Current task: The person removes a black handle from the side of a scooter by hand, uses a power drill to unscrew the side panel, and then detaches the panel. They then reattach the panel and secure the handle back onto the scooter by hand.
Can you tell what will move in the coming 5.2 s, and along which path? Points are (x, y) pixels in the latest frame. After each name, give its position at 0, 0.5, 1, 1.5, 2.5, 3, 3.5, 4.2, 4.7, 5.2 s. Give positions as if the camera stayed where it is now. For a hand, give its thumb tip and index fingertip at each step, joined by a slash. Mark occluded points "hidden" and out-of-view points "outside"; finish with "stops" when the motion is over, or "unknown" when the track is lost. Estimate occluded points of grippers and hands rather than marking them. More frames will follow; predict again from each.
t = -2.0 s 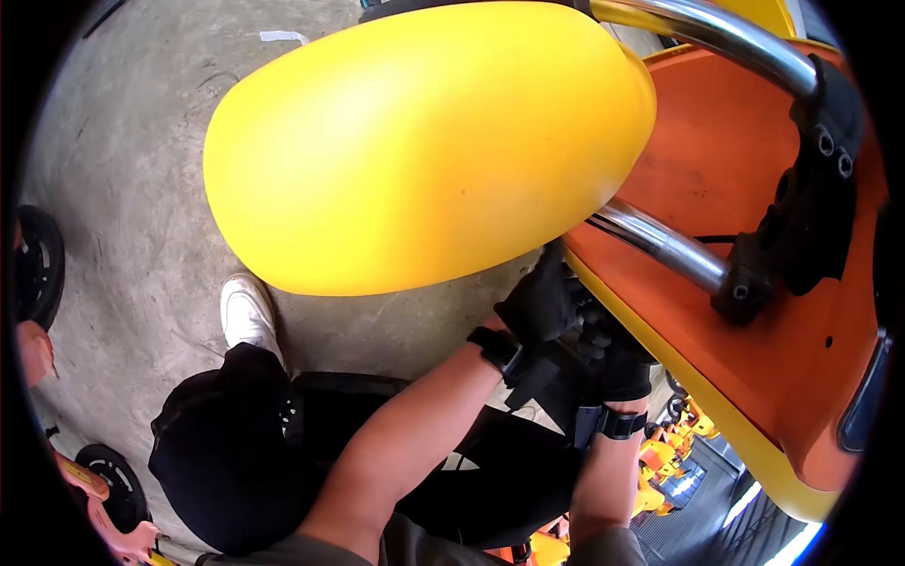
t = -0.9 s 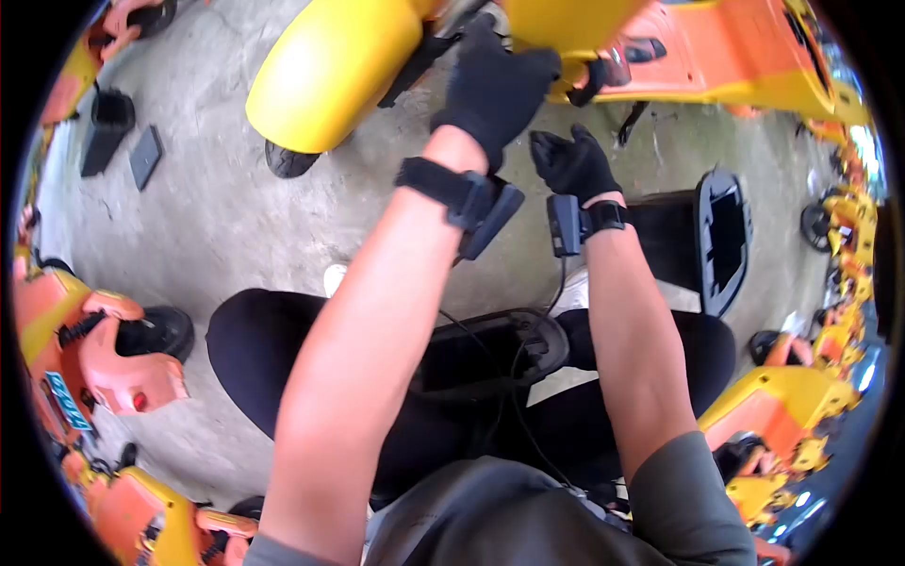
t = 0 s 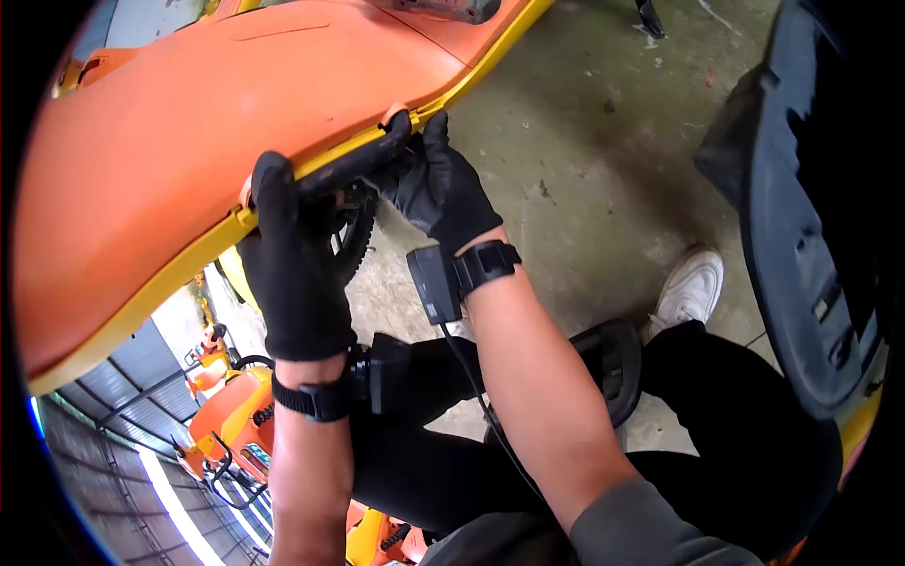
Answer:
left hand: (278, 169)/(286, 161) (260, 182)/(275, 172) (266, 179)/(282, 166) (272, 179)/(289, 168) (310, 186)/(298, 178) (322, 189)/(297, 179) (327, 185)/(296, 180) (319, 183)/(282, 176) (321, 182)/(289, 170) (329, 197)/(303, 180)
right hand: (448, 110)/(390, 114) (447, 110)/(391, 126) (450, 99)/(392, 121) (417, 84)/(384, 106) (389, 143)/(366, 137) (394, 61)/(332, 92) (381, 72)/(348, 94) (375, 57)/(343, 92) (379, 71)/(360, 95) (385, 60)/(365, 88)

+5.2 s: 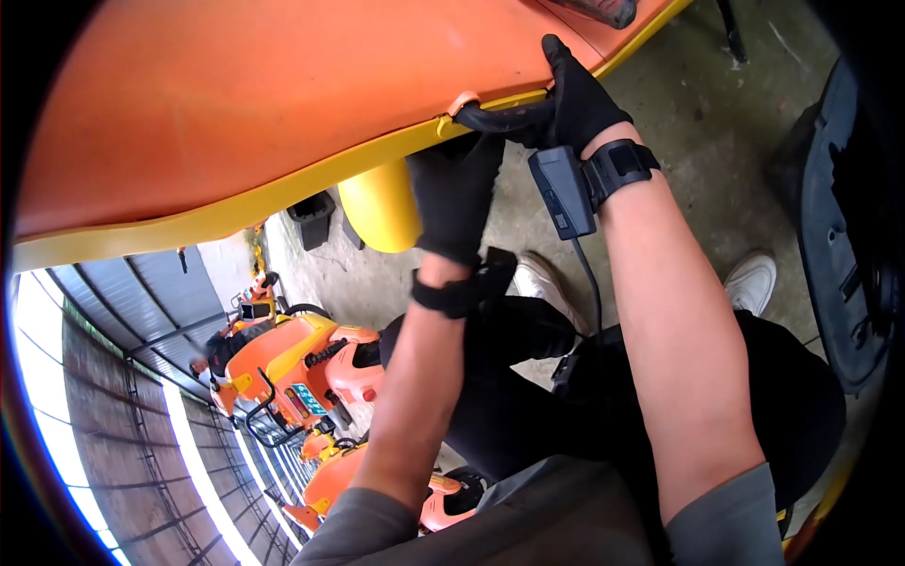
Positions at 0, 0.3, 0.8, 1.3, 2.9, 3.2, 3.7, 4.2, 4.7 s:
left hand: (497, 135)/(472, 117) (487, 106)/(486, 101) (501, 97)/(464, 101) (504, 91)/(456, 96) (504, 93)/(488, 92) (499, 95)/(485, 100) (491, 107)/(473, 92) (507, 98)/(492, 102) (480, 101)/(468, 98)
right hand: (545, 39)/(514, 57) (545, 35)/(511, 70) (548, 31)/(512, 66) (543, 36)/(527, 70) (553, 38)/(545, 79) (553, 31)/(509, 63) (549, 49)/(524, 81) (585, 62)/(521, 71) (549, 47)/(476, 74)

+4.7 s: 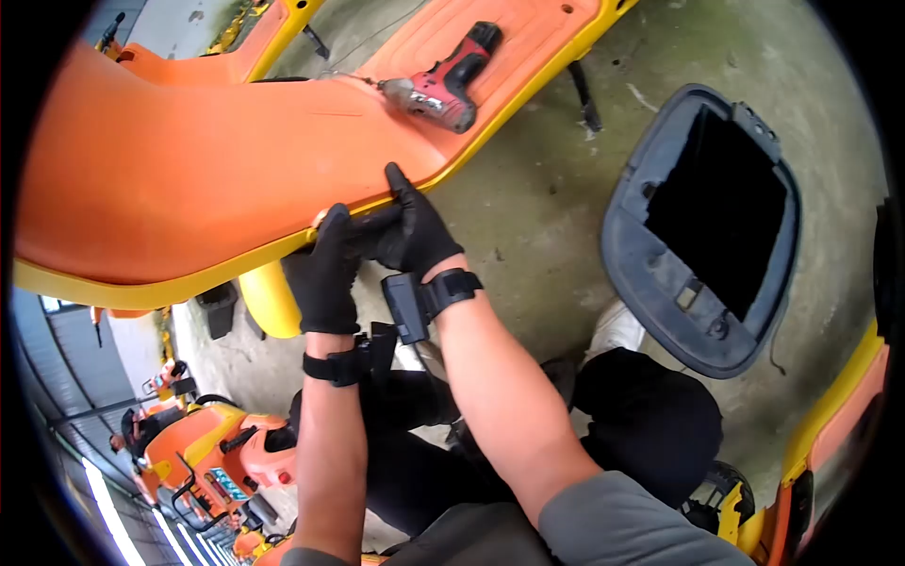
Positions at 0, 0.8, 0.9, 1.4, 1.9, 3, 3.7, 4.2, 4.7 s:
left hand: (339, 212)/(332, 209) (347, 229)/(335, 217) (346, 228)/(339, 217) (350, 208)/(338, 207) (348, 204)/(330, 204) (270, 264)/(274, 257) (308, 261)/(302, 246) (341, 230)/(338, 221) (344, 242)/(338, 222)
right hand: (398, 159)/(343, 185) (390, 167)/(337, 192) (390, 169)/(338, 197) (400, 156)/(356, 189) (401, 157)/(362, 203) (315, 158)/(306, 127) (391, 178)/(371, 152) (384, 155)/(406, 162) (393, 158)/(393, 153)

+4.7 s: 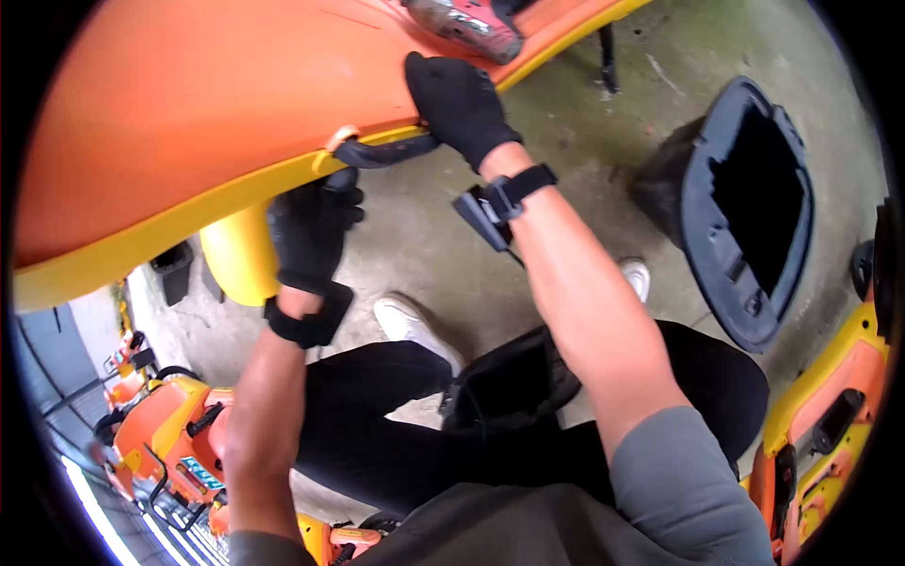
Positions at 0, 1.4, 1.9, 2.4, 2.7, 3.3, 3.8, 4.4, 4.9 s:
left hand: (346, 180)/(340, 155) (369, 170)/(362, 143) (378, 158)/(385, 139) (355, 148)/(372, 133) (376, 154)/(386, 129) (395, 159)/(397, 136) (397, 163)/(390, 145) (400, 157)/(398, 150) (399, 156)/(395, 142)
right hand: (419, 81)/(419, 76) (432, 92)/(435, 90) (463, 90)/(462, 112) (476, 99)/(465, 118) (480, 105)/(444, 126) (455, 122)/(428, 126) (457, 119)/(432, 127) stops

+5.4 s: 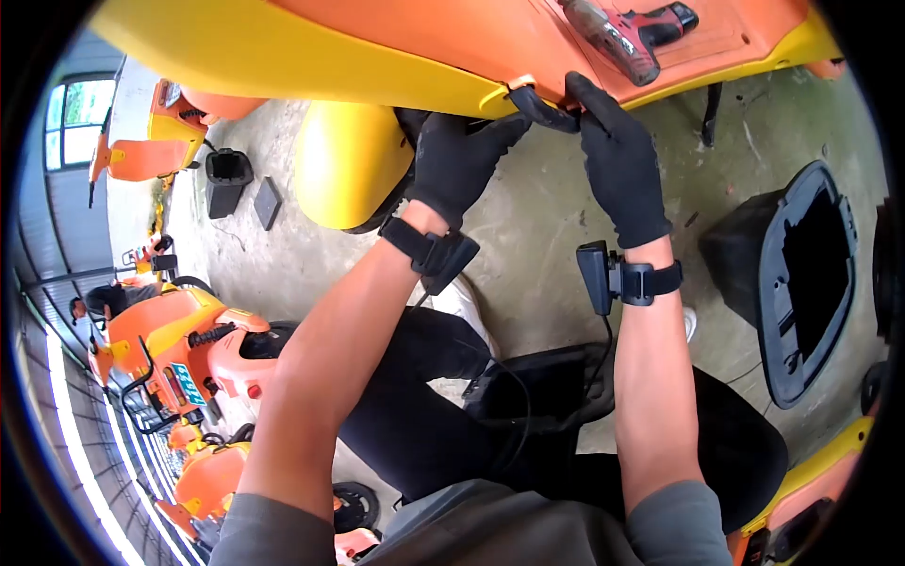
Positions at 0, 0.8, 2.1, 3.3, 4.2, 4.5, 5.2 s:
red and black power drill: (626, 37) (626, 37) (626, 37) (628, 47) (737, 555) (645, 561) (679, 524)
small metal screw: hidden hidden (655, 173) (471, 245) (333, 174) (212, 198) (189, 218)
left hand: (521, 123)/(502, 100) (506, 193)/(484, 165) (508, 234)/(505, 194) (461, 210)/(486, 190) (273, 172)/(317, 123) (175, 200)/(201, 159) (155, 213)/(180, 174)
right hand: (589, 113)/(576, 79) (664, 213)/(657, 215) (661, 176)/(654, 170) (651, 55)/(639, 30) outside/(757, 480) outside/(610, 499) outside/(643, 475)

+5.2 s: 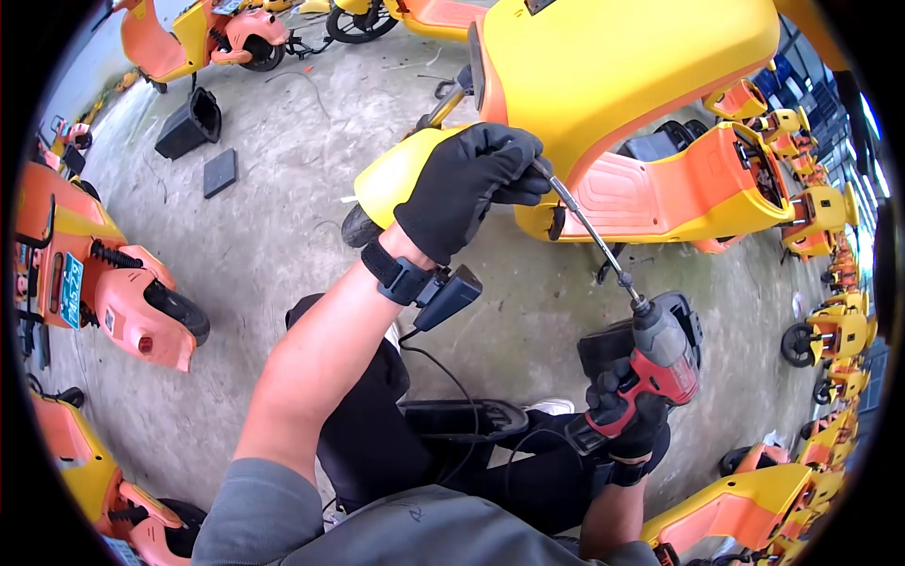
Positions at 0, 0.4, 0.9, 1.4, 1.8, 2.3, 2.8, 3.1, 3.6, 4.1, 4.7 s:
red and black power drill: (653, 371) (653, 370) (682, 378) (768, 476) (721, 445) (711, 405) (680, 412) (674, 417) (678, 426) (669, 441) (672, 438)
dark gray plastic storage bin: (622, 345) (622, 345) (622, 345) (622, 345) (622, 345) (601, 353) (555, 374) (544, 371) (547, 386) (558, 388) (557, 381)
small metal screw: (537, 164) (551, 176) (620, 123) hidden hidden hidden hidden hidden hidden hidden hidden
left hand: (522, 141)/(534, 143) (537, 155)/(552, 158) (531, 139)/(576, 175) (664, 310)/(658, 294) (663, 344)/(667, 327) (637, 381)/(648, 368) (590, 401)/(601, 384) (601, 387)/(598, 382) (617, 353)/(610, 348) stops
right hand: (651, 392)/(623, 364) (652, 391)/(623, 364) (695, 403)/(663, 367) (765, 489)/(772, 451) (721, 448)/(719, 424) (716, 406)/(710, 384) (667, 415)/(672, 405) (659, 427)/(659, 419) (677, 433)/(673, 421) (669, 413)/(669, 408) (672, 412)/(676, 409)

